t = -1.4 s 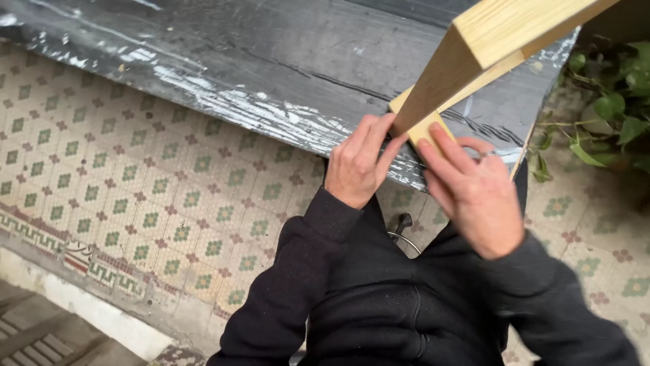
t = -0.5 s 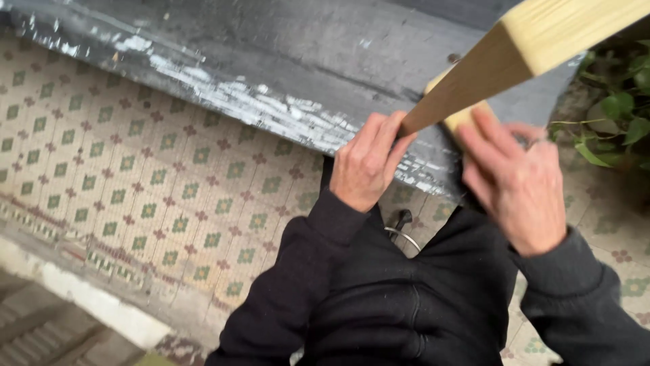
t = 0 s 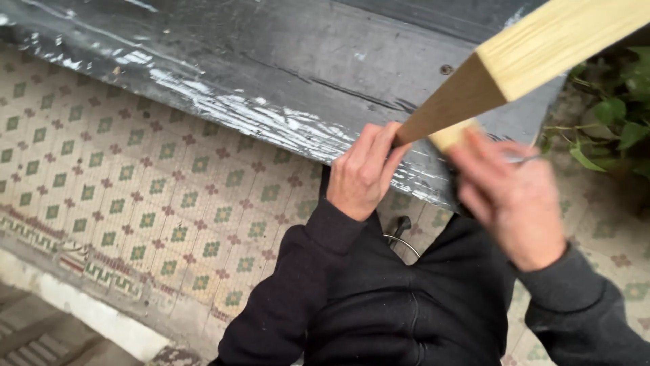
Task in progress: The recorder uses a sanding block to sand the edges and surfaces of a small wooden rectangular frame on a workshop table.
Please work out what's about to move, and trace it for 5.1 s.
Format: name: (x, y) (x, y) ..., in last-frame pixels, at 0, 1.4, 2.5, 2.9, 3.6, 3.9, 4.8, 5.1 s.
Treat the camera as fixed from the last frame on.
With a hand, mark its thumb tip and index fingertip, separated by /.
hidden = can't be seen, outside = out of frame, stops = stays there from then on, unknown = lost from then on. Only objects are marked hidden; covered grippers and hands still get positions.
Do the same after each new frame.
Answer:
rectangular wooden frame: (508, 71) (510, 77) (438, 42) (519, 100) (517, 108) (509, 118) (510, 99) (503, 101)
wooden sanding block: (469, 150) (463, 134) (487, 130) (496, 132) (468, 148) (462, 160) (497, 156) (510, 152)
left hand: (404, 143)/(395, 117) (400, 143)/(393, 119) (390, 160)/(385, 149) (402, 166)/(394, 149) (402, 167)/(396, 152) (402, 160)/(393, 150) (414, 166)/(398, 147) (405, 167)/(388, 148)
right hand: (459, 193)/(444, 152) (445, 171)/(426, 128) (476, 164)/(473, 123) (467, 164)/(464, 139) (466, 160)/(461, 129) (467, 170)/(459, 138) (474, 180)/(459, 151) (479, 178)/(461, 150)

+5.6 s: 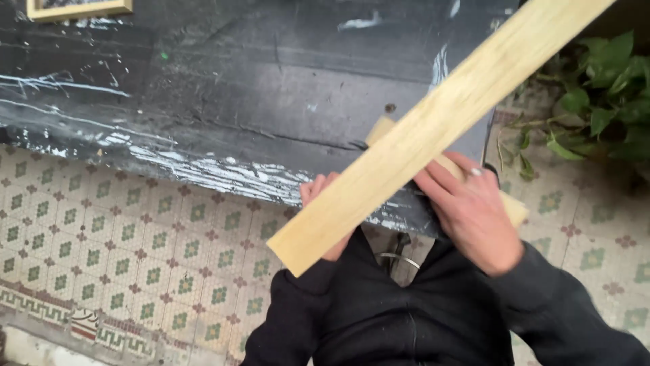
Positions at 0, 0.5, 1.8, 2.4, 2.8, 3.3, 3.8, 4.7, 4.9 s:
rectangular wooden frame: (427, 130) (407, 123) (292, 79) (287, 83) (296, 75) (287, 79) (342, 101) (361, 111) (363, 117)
wooden sanding block: (447, 171) (443, 163) (447, 153) (444, 154) (479, 134) (457, 166) (402, 184) (392, 207) (377, 207)
left hand: (363, 198)/(360, 181) (353, 195)/(347, 180) (341, 193)/(334, 186) (339, 190)/(333, 185) (335, 191)/(327, 186) (336, 189)/(328, 184) (346, 189)/(335, 163) (345, 184)/(313, 140) (349, 187)/(316, 142)
right hand: (441, 187)/(416, 157) (455, 172)/(421, 141) (455, 169)/(424, 140) (451, 170)/(425, 145) (444, 161)/(430, 137) (431, 199)/(408, 168) (419, 205)/(393, 173) (387, 236)/(371, 208) (382, 229)/(369, 201)

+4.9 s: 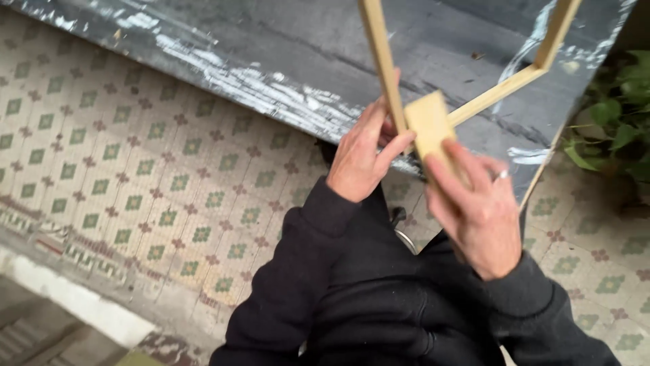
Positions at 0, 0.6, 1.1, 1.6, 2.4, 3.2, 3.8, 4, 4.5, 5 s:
rectangular wooden frame: (467, 51) (469, 50) (475, 39) (377, 50) outside (518, 90) (516, 98) (529, 89) (535, 86) (537, 82)
wooden sanding block: (447, 161) (464, 166) (454, 164) (579, 253) (577, 194) (455, 140) (466, 152) (449, 169) (444, 166) (449, 155)
left hand: (419, 133)/(397, 72) (419, 133)/(398, 69) (422, 131)/(404, 70) (414, 145)/(388, 82) (501, 98)/(539, 6) (402, 153)/(393, 135) (400, 154)/(392, 136) (404, 152)/(398, 133) stops
right hand: (442, 186)/(443, 152) (439, 197)/(438, 165) (450, 194)/(450, 159) (552, 263)/(565, 241) (552, 226)/(581, 186) (440, 169)/(434, 137) (444, 192)/(433, 149) (435, 191)/(429, 153) (438, 192)/(432, 148) (455, 186)/(446, 136)

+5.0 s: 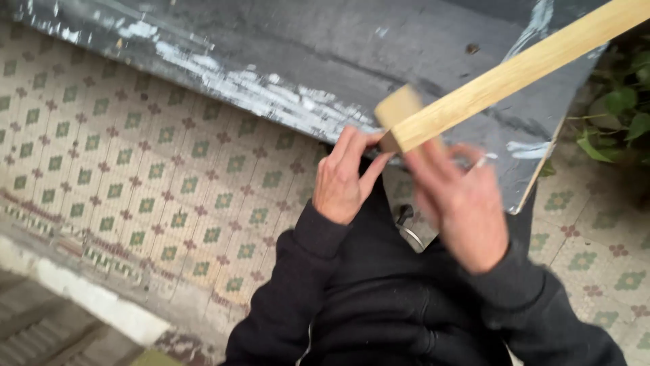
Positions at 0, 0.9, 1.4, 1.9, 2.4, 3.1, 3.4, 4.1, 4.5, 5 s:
rectangular wooden frame: (508, 79) (523, 69) (510, 76) (526, 74) (517, 77) (515, 80) (509, 76) (514, 78) (514, 79) (511, 84)
wooden sanding block: (429, 155) (455, 147) (503, 110) (517, 145) (483, 131) (505, 144) (482, 145) (525, 112) (468, 120) (544, 100)
left hand: (386, 157)/(378, 139) (387, 167)/(383, 138) (388, 157)/(395, 128) (387, 154)/(397, 126) (387, 156)/(396, 127) (390, 154)/(398, 124) (386, 149)/(399, 120) (384, 150)/(393, 121) (391, 158)/(395, 124) (388, 159)/(391, 127)
right hand: (437, 184)/(424, 136) (459, 176)/(445, 131) (494, 142)/(484, 103) (482, 182)/(463, 136) (498, 155)/(471, 118) (490, 174)/(461, 130) (482, 170)/(447, 131) (490, 154)/(466, 114) (463, 139)/(457, 99) (507, 139)/(490, 100)

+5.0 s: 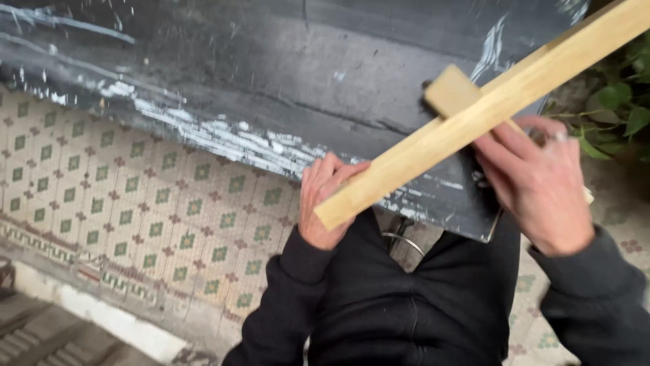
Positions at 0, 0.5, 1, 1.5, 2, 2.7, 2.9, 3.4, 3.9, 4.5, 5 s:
rectangular wooden frame: (477, 117) (483, 107) (468, 112) (477, 101) (479, 107) (497, 98) (473, 108) (471, 110) (476, 108) (401, 69) (392, 61)
wooden sanding block: (506, 137) (488, 177) (494, 145) (555, 150) (497, 139) (570, 121) (530, 124) (542, 105) (567, 101) (551, 114) (526, 119)
left hand: (364, 193)/(364, 162) (363, 187)/(369, 162) (362, 185)/(369, 163) (365, 183)/(362, 172) (365, 187)/(368, 169) (361, 183)/(368, 159) (363, 186)/(369, 162) (358, 187)/(367, 161) (354, 189)/(357, 161) (339, 184)/(336, 171) (341, 180)/(332, 170)
right hand: (476, 173)/(452, 139) (472, 202)/(441, 165) (507, 158)/(477, 129) (523, 175)/(485, 141) (513, 157)/(509, 119) (518, 159)/(501, 119) (518, 134)/(505, 102) (531, 110)/(524, 84) (532, 116)/(532, 82) (513, 142)/(506, 106) (514, 137)/(501, 102)

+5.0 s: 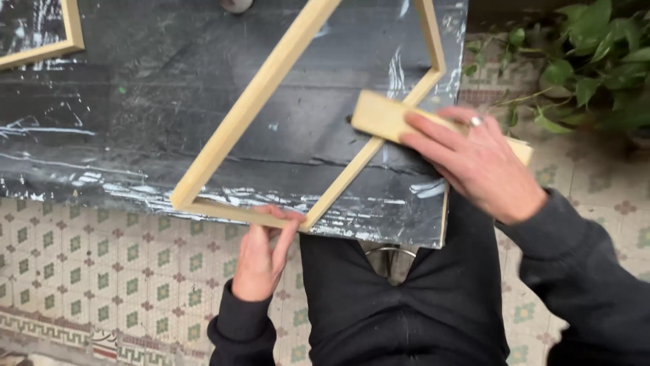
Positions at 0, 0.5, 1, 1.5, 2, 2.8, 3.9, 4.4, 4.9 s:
rectangular wooden frame: (315, 110) (317, 114) (320, 113) (321, 112) (316, 119) (320, 141) (320, 137) (311, 139) (344, 124)
wooden sanding block: (442, 132) (452, 111) (468, 104) (437, 157) (379, 192) (358, 199) (355, 220) (473, 219) (554, 218)
left hand: (297, 222)/(287, 216) (293, 228)/(283, 220) (293, 226)/(284, 218) (296, 221)/(284, 211) (296, 220)/(283, 209) (296, 219)/(273, 192) (301, 211)/(263, 171) (296, 219)/(255, 177) (309, 247)/(276, 209)
right hand: (439, 149)/(414, 124) (447, 128)/(428, 101) (446, 129)/(435, 113) (424, 189)/(390, 167) (393, 194)/(356, 172) (366, 232)/(335, 211) (347, 249)/(329, 231) unknown

